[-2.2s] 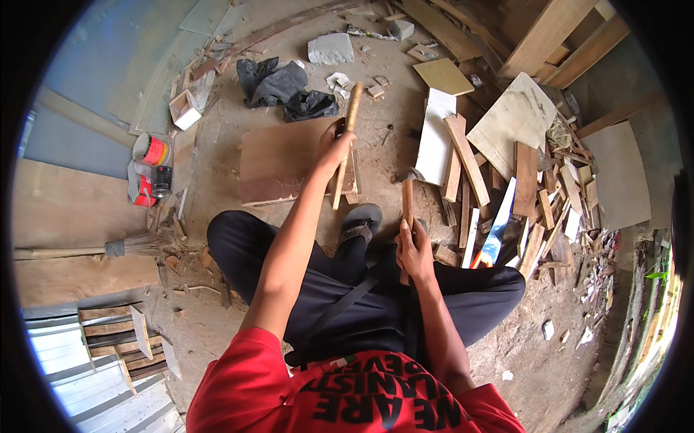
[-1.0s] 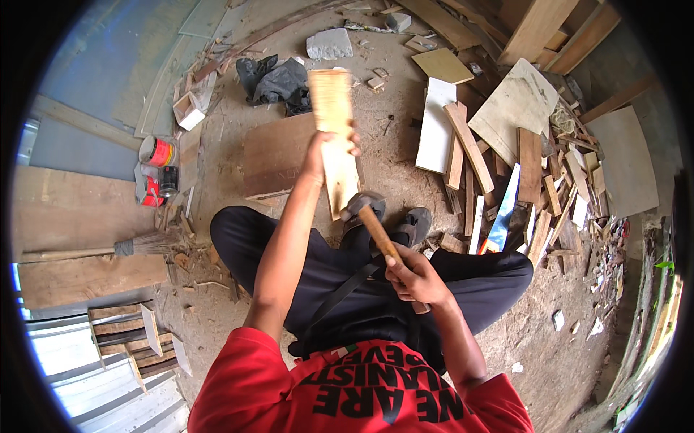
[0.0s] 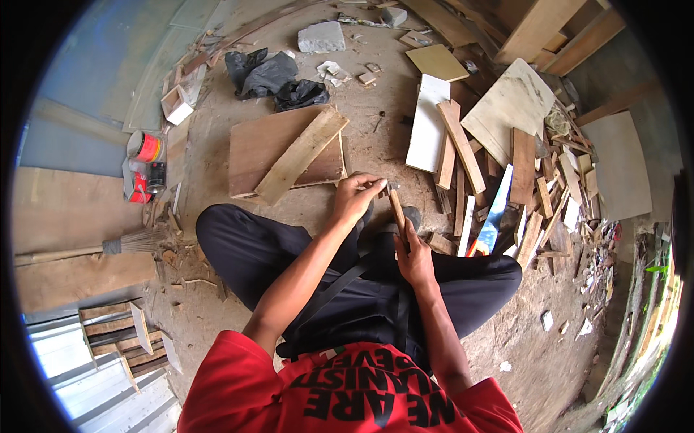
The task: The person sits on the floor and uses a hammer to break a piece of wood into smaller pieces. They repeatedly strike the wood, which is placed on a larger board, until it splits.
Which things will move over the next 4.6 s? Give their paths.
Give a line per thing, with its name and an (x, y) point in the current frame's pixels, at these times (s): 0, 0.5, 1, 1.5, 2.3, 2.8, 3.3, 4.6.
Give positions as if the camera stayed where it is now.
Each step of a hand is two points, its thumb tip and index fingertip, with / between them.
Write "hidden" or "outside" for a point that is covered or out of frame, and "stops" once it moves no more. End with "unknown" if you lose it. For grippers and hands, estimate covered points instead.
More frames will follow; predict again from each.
short light wooden plank: (301, 156) (301, 156) (309, 152) (331, 160) (319, 173) (311, 170) (304, 170) (305, 171)
claw hammer with wooden handle: (400, 219) (413, 187) (407, 203) (403, 201) (405, 204) (395, 194) (375, 183) (371, 168)
left hand: (384, 183)/(382, 181) (347, 125)/(345, 129) (328, 149)/(299, 128) (345, 173)/(337, 138) (330, 157)/(324, 140) (346, 165)/(333, 141) (329, 155)/(321, 141) (334, 160)/(328, 145)
right hand: (397, 238)/(407, 220) (404, 206)/(412, 195) (402, 215)/(407, 212) (396, 214)/(403, 206) (398, 214)/(403, 209) (390, 205)/(390, 201) (371, 195)/(376, 184) (366, 180)/(368, 176)

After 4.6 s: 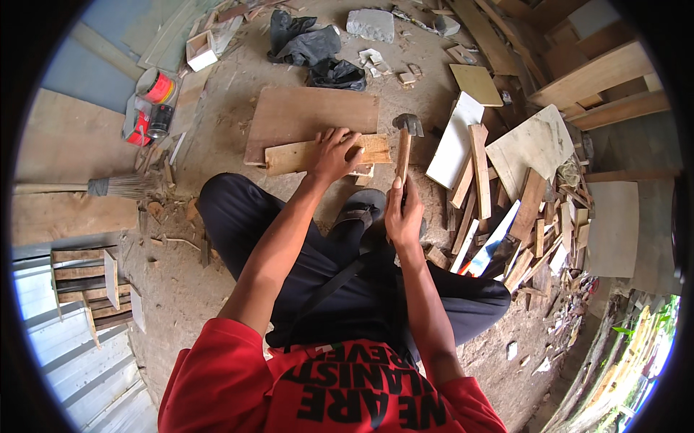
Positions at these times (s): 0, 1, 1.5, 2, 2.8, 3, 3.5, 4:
short light wooden plank: (327, 155) (328, 154) (328, 156) (327, 151) (371, 161) (370, 160) (374, 167) (337, 144)
claw hammer with wooden handle: (401, 171) (396, 172) (394, 176) (409, 206) (405, 242) (410, 237) (412, 220) (418, 223)
left hand: (360, 152)/(358, 135) (361, 150)/(357, 134) (361, 152)/(357, 134) (365, 159)/(354, 126) (368, 163)/(378, 160) (367, 162)/(378, 157) (368, 160)/(376, 171) (347, 163)/(344, 123)
right hand: (395, 182)/(395, 178) (393, 184)/(394, 182) (391, 185)/(393, 184) (410, 204)/(398, 213) (411, 251)/(401, 263) (417, 250)/(405, 259) (417, 234)/(402, 237) (416, 234)/(411, 223)

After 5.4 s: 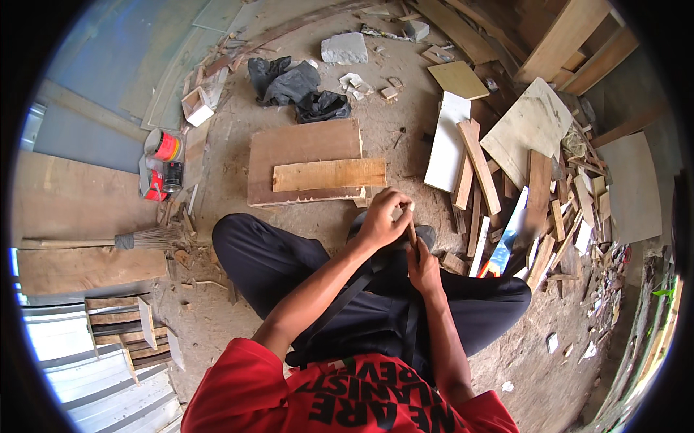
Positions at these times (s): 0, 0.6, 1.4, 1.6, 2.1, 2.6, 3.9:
short light wooden plank: (329, 174) (329, 174) (359, 170) (364, 181) (370, 190) (369, 209) (320, 175)
claw hammer with wooden handle: (413, 237) (413, 231) (411, 243) (408, 251) (419, 257) (424, 243) (415, 237)
left hand: (408, 204)/(405, 202) (349, 145)/(336, 132) (363, 168)/(367, 162) (366, 181)/(373, 184) (369, 196)/(382, 181) (361, 188)/(383, 200) (397, 201)/(388, 203)
right hand: (409, 249)/(416, 239) (411, 247)/(418, 238) (415, 250)/(404, 249) (413, 258)/(400, 261) (424, 265)/(409, 262) (427, 257)/(411, 247) (411, 255)/(421, 239)

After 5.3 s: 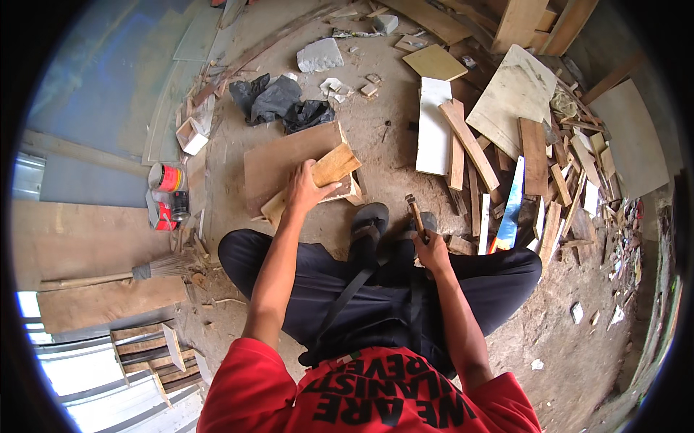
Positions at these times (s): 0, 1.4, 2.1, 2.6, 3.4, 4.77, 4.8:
short light wooden plank: (311, 182) (346, 180) stops
claw hammer with wooden handle: (420, 225) (407, 208) (392, 207) (386, 191) (382, 188) (383, 200) (386, 199)
left hand: (336, 183)/(311, 159) (341, 158)/(331, 144) stops
right hand: (414, 235)/(421, 235) (403, 223)/(406, 210) (394, 221)/(399, 209) (386, 205)/(393, 192) (380, 206)/(388, 191) (383, 217)/(390, 203) (386, 212)/(393, 201)

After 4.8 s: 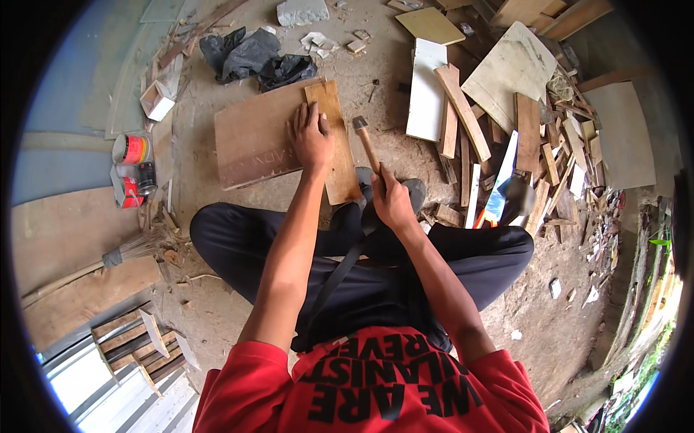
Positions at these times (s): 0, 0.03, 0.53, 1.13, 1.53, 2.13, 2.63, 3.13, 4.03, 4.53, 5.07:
short light wooden plank: (333, 143) (334, 143) (334, 138) (337, 137) (338, 137) (340, 140) (342, 140) (331, 139) (348, 136) (368, 149) (357, 151)
claw hammer with wooden handle: (374, 161) (377, 161) (380, 151) (377, 140) (377, 142) (383, 153) (383, 153) (384, 158) (394, 153) stops
left hand: (323, 116)/(316, 103) (323, 115)/(315, 101) (324, 111)/(316, 99) (325, 111)/(316, 98) (327, 111)/(319, 99) (333, 111)/(327, 100) (335, 112)/(330, 100) (327, 112)/(319, 99) (334, 130)/(335, 129) (357, 137)/(364, 147) (352, 152)/(377, 151)
right hand: (374, 180)/(381, 166) (377, 175)/(384, 162) (361, 134)/(366, 131) (353, 110)/(357, 113) (349, 113)/(353, 120) (362, 124)/(356, 136) (377, 153)/(373, 166) (382, 172)/(396, 163) (366, 169)/(369, 170) (389, 167)/(379, 174) (431, 161)/(437, 157)

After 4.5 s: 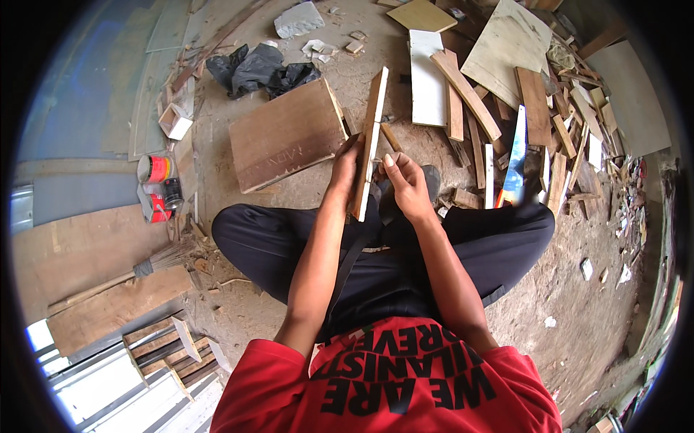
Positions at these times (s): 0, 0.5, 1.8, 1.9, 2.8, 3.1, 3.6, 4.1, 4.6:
short light wooden plank: (370, 143) (362, 147) (407, 176) (405, 175) (418, 175) (387, 163) (365, 139) (357, 143) (366, 142)
left hand: (359, 133)/(368, 142) (356, 148)/(382, 145) (395, 170)/(389, 165) (396, 169)/(391, 163) (407, 173)/(398, 163) (380, 153)/(380, 157) (352, 140)/(355, 138) (305, 139)/(317, 125) (289, 150)/(317, 122)
right hand: (390, 156)/(382, 164) (436, 148)/(443, 144) (468, 148)/(448, 135) (471, 148)/(451, 136) (467, 149)/(461, 153) (453, 146)/(446, 154) (395, 182)/(393, 185) (419, 167)/(434, 134) (437, 152)/(434, 141)

